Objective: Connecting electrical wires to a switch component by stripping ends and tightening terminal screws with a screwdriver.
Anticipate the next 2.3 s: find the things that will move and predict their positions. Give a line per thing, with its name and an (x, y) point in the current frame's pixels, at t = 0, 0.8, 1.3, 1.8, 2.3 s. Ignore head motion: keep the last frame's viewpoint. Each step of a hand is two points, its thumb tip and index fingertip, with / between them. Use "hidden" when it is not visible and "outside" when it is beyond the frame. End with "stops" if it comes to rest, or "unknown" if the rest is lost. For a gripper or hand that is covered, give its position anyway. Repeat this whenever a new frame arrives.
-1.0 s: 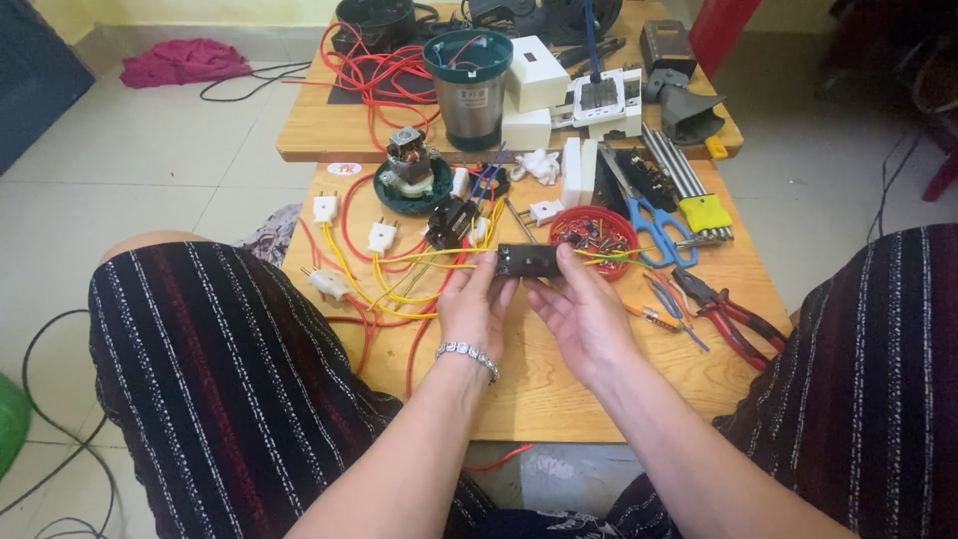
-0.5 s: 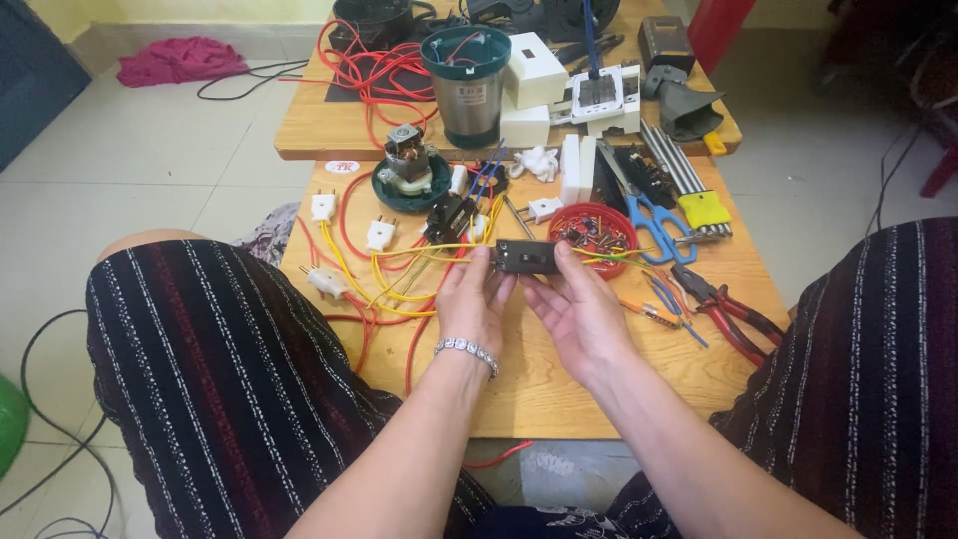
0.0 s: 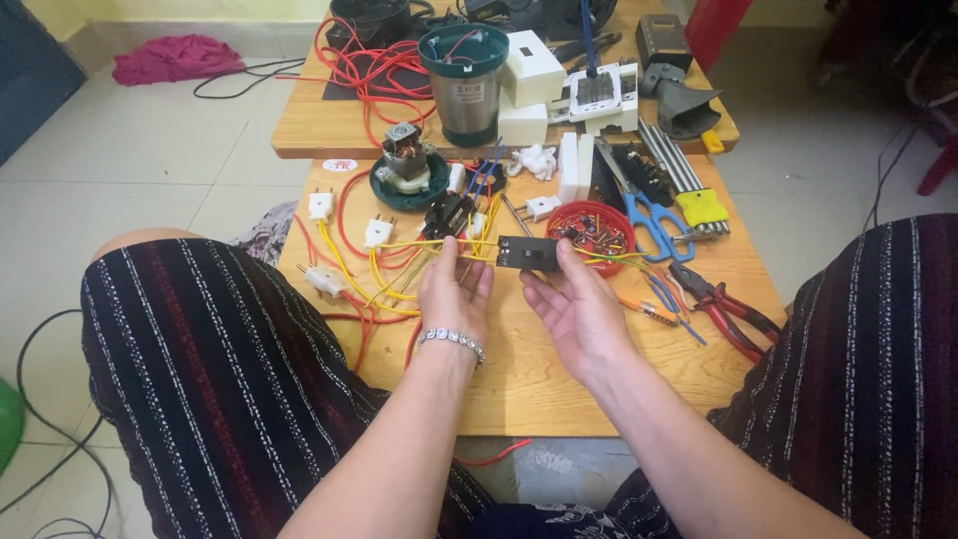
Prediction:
left hand: (451, 229)/(453, 251) (453, 225)/(453, 243) (456, 230)/(453, 243) (457, 233)/(454, 240) (479, 234)/(475, 241)

